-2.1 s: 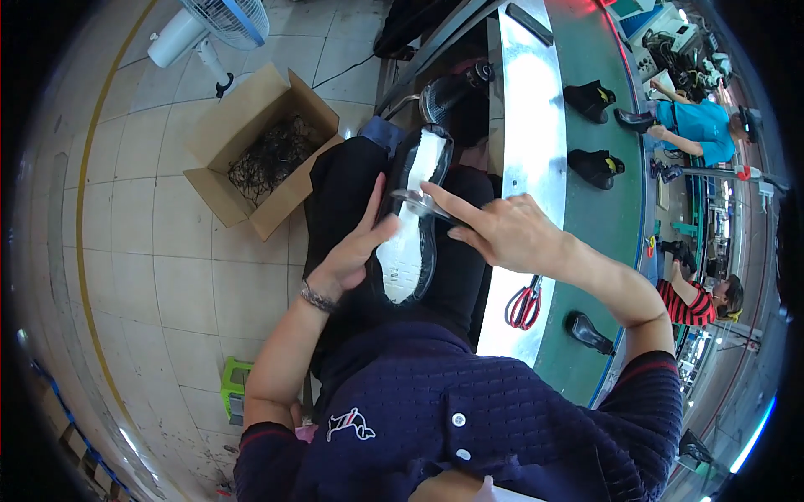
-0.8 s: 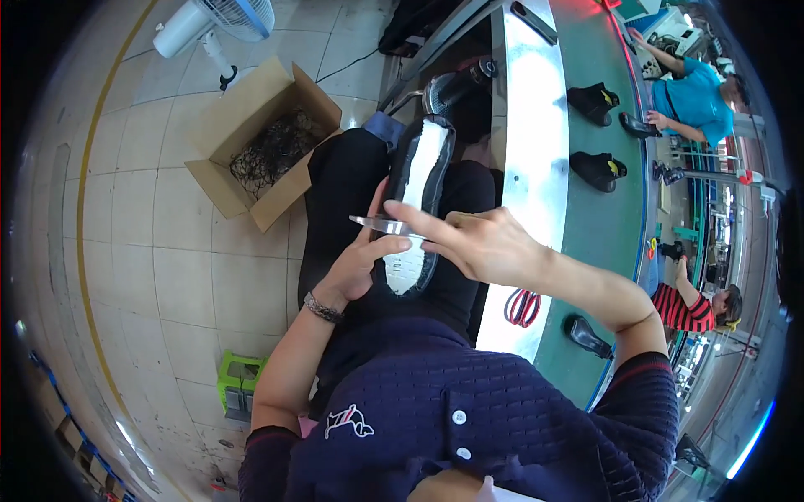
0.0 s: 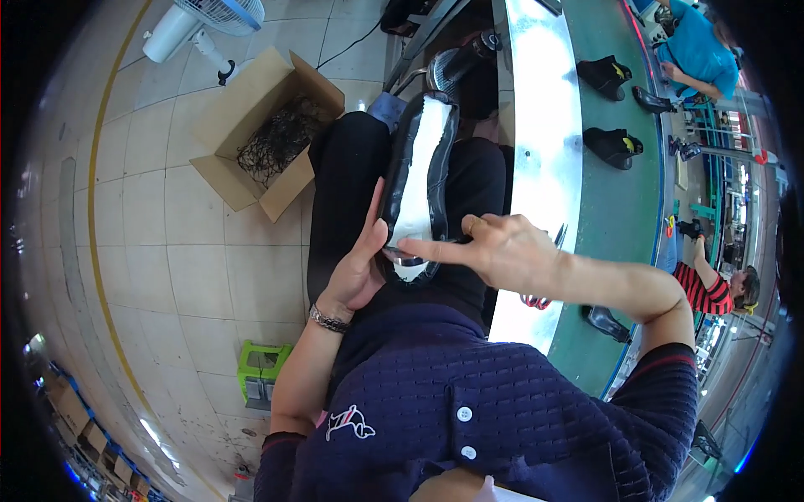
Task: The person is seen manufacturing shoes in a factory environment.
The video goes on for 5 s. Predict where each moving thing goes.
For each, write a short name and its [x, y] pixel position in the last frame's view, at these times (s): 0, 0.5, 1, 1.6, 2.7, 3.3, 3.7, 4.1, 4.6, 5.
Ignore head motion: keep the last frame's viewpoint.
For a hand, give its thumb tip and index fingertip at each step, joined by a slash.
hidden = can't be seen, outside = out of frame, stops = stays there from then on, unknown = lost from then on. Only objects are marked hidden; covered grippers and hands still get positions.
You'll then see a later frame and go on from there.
black leather ankle boot: [420, 186] [416, 185] [413, 187] [419, 175] [478, 228] [485, 255] [474, 247] [474, 245] [457, 255] [495, 270]
green-handled lasting pliers: [421, 256] [379, 247] [397, 296] [396, 206] [496, 285] [489, 301] [489, 297] [489, 299] [498, 281] [538, 238]
left hand: [377, 219]/[381, 184] [404, 238]/[373, 184] [426, 273]/[373, 183] [417, 270]/[378, 188] [436, 253]/[426, 178] [464, 231]/[449, 223] [456, 214]/[442, 211] [454, 208]/[445, 207] [408, 181]/[436, 191] [439, 174]/[473, 222]
right hand: [467, 252]/[401, 250] [451, 235]/[378, 214] [430, 294]/[366, 292] [441, 222]/[391, 170] [490, 273]/[473, 301] [467, 304]/[503, 323] [458, 289]/[499, 320] [464, 278]/[486, 319] [481, 278]/[502, 301] [531, 245]/[545, 224]

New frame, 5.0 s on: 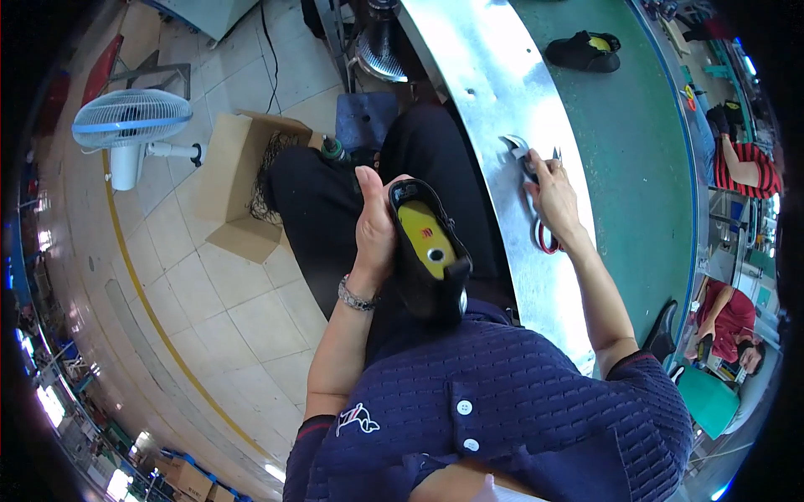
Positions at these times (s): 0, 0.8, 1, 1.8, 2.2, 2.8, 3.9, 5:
black leather ankle boot: [430, 251] [477, 171] [486, 162] [636, 147] [646, 182] [646, 194] stops
black leather ankle boot: [584, 53] [584, 53] [584, 53] [584, 53] [584, 53] [584, 53] [404, 193] [375, 198]
green-handled lasting pliers: [530, 169] [534, 176] [534, 176] [534, 176] [534, 176] [534, 176] hidden [506, 187]
left hand: [358, 169]/[422, 195] [423, 137]/[392, 68] [438, 134]/[397, 62] [608, 286]/[642, 255] [612, 447]/[626, 443] [609, 346]/[621, 304] [419, 255]/[380, 163] [330, 169]/[338, 158]
right hand: [527, 180]/[532, 151] [485, 290]/[490, 222] [486, 277]/[501, 206] [616, 170]/[542, 121] [634, 176]/[634, 179] [582, 78]/[603, 70] [421, 122]/[436, 141] [502, 185]/[489, 160]

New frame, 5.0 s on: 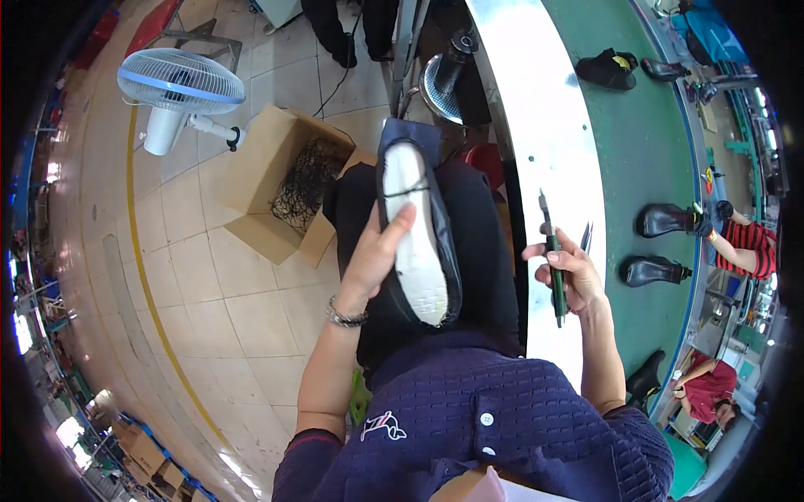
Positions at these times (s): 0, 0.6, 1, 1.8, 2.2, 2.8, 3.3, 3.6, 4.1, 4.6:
black leather ankle boot: [418, 232] [437, 240] [436, 245] [434, 241] [428, 242] [431, 240] [424, 237] [419, 237] [419, 236] [439, 236]
green-handled lasting pliers: [553, 257] [465, 196] [466, 202] [446, 169] [438, 149] [556, 201] [548, 211] stops
red-handled scissors: [585, 243] [585, 243] [585, 243] [585, 243] [585, 243] [585, 243] [575, 282] [532, 281] [466, 279] [463, 278]
short black string: [406, 192] [420, 198] [421, 205] [422, 203] [416, 201] [414, 195] [412, 190] [411, 192] [403, 195] [395, 211]
left hand: [409, 206]/[407, 193] [394, 167]/[388, 153] [392, 182]/[391, 160] [389, 193]/[403, 162] [384, 188]/[394, 163] [424, 201]/[426, 180] [397, 191]/[388, 192] [393, 198]/[387, 196] [391, 203]/[389, 199] [361, 228]/[363, 223]
right hand: [550, 255]/[539, 228] [456, 205]/[449, 170] [464, 224]/[455, 171] [465, 192]/[447, 129] [450, 186]/[431, 110] [542, 217]/[562, 191] [563, 297]/[577, 289] [543, 326]/[515, 296] [457, 281]/[459, 319] [447, 281]/[449, 316]

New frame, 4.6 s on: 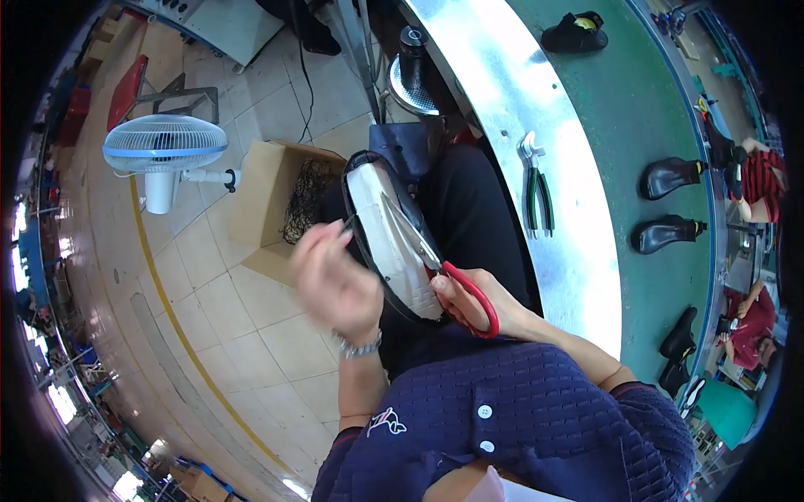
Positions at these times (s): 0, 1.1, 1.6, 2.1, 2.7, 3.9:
black leather ankle boot: [392, 238] [408, 231] [426, 239] [410, 249] [412, 267] [413, 243]
red-handled scissors: [443, 270] [578, 223] stops
left hand: [318, 248]/[320, 243] [404, 229]/[389, 199] [439, 309]/[386, 220] [378, 214]/[392, 208] [382, 247]/[395, 220] [386, 248]/[383, 215]
right hand: [429, 276]/[444, 308] [406, 207]/[424, 162] [459, 292]/[446, 237] [441, 321]/[430, 243] [455, 319]/[431, 245] [451, 291]/[429, 221]

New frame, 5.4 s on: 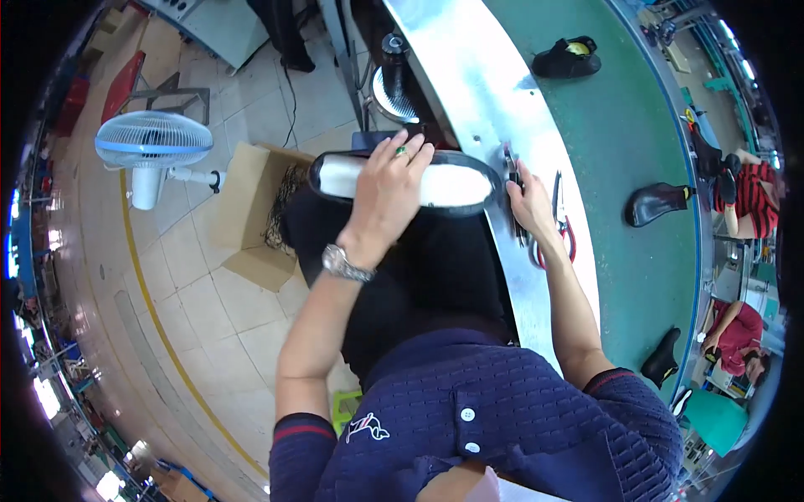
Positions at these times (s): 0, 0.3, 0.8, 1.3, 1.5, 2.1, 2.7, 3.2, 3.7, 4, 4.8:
black leather ankle boot: [408, 182] [411, 152] [411, 152] [404, 156] [405, 155] [403, 151] [401, 152] [399, 146] [400, 146] [394, 146] [389, 147]
green-handled lasting pliers: [515, 191] [532, 199] [476, 160] [467, 160] [465, 150] [462, 123] [449, 127] [438, 134] [426, 180] [428, 155] [377, 141]
left hand: [416, 171]/[429, 143] [405, 117]/[409, 111] [420, 117]/[405, 111] [429, 179]/[412, 120] [429, 178]/[414, 124] [431, 169]/[416, 124] [430, 166]/[417, 126] [425, 159]/[406, 125] [392, 176]/[376, 122] [380, 177]/[372, 134] [376, 183]/[349, 139]
right hand: [512, 184]/[524, 162] [523, 202]/[527, 175] [474, 167]/[457, 133] [465, 176]/[456, 135] [482, 171]/[466, 129] [469, 127]/[462, 91] [460, 137]/[444, 92] [461, 147]/[444, 102] [426, 187]/[417, 154] [436, 167]/[418, 120] [412, 161]/[391, 108]

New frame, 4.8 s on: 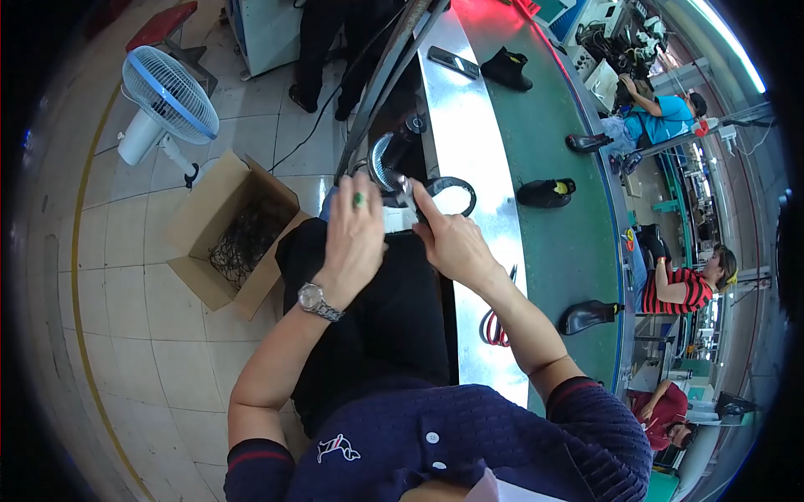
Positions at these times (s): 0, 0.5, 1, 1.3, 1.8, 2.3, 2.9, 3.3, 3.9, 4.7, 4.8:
black leather ankle boot: [402, 210] [396, 215] [367, 279] [352, 283] [369, 278] [363, 278] [355, 281] [354, 281] [362, 280] stops
green-handled lasting pliers: [412, 201] [396, 206] [439, 284] [388, 289] [385, 302] [389, 293] [361, 234] [358, 252] [389, 313] [346, 304] [350, 289]
left hand: [378, 237]/[373, 190] [368, 245]/[368, 187] [370, 299]/[329, 264] [326, 282]/[322, 287] [347, 297]/[339, 270] [352, 259]/[341, 235] [355, 263]/[338, 234] [360, 281]/[338, 231] [322, 290]/[340, 265] [357, 304]/[337, 270] [361, 309]/[339, 269]
right hand: [420, 227]/[420, 179] [410, 229]/[410, 187] [435, 293]/[430, 255] [399, 309]/[373, 267] [399, 327]/[365, 283] [409, 314]/[372, 270] [386, 251]/[348, 217] [381, 273]/[348, 234] [423, 315]/[374, 299] [394, 309]/[341, 287] [385, 299]/[334, 274]

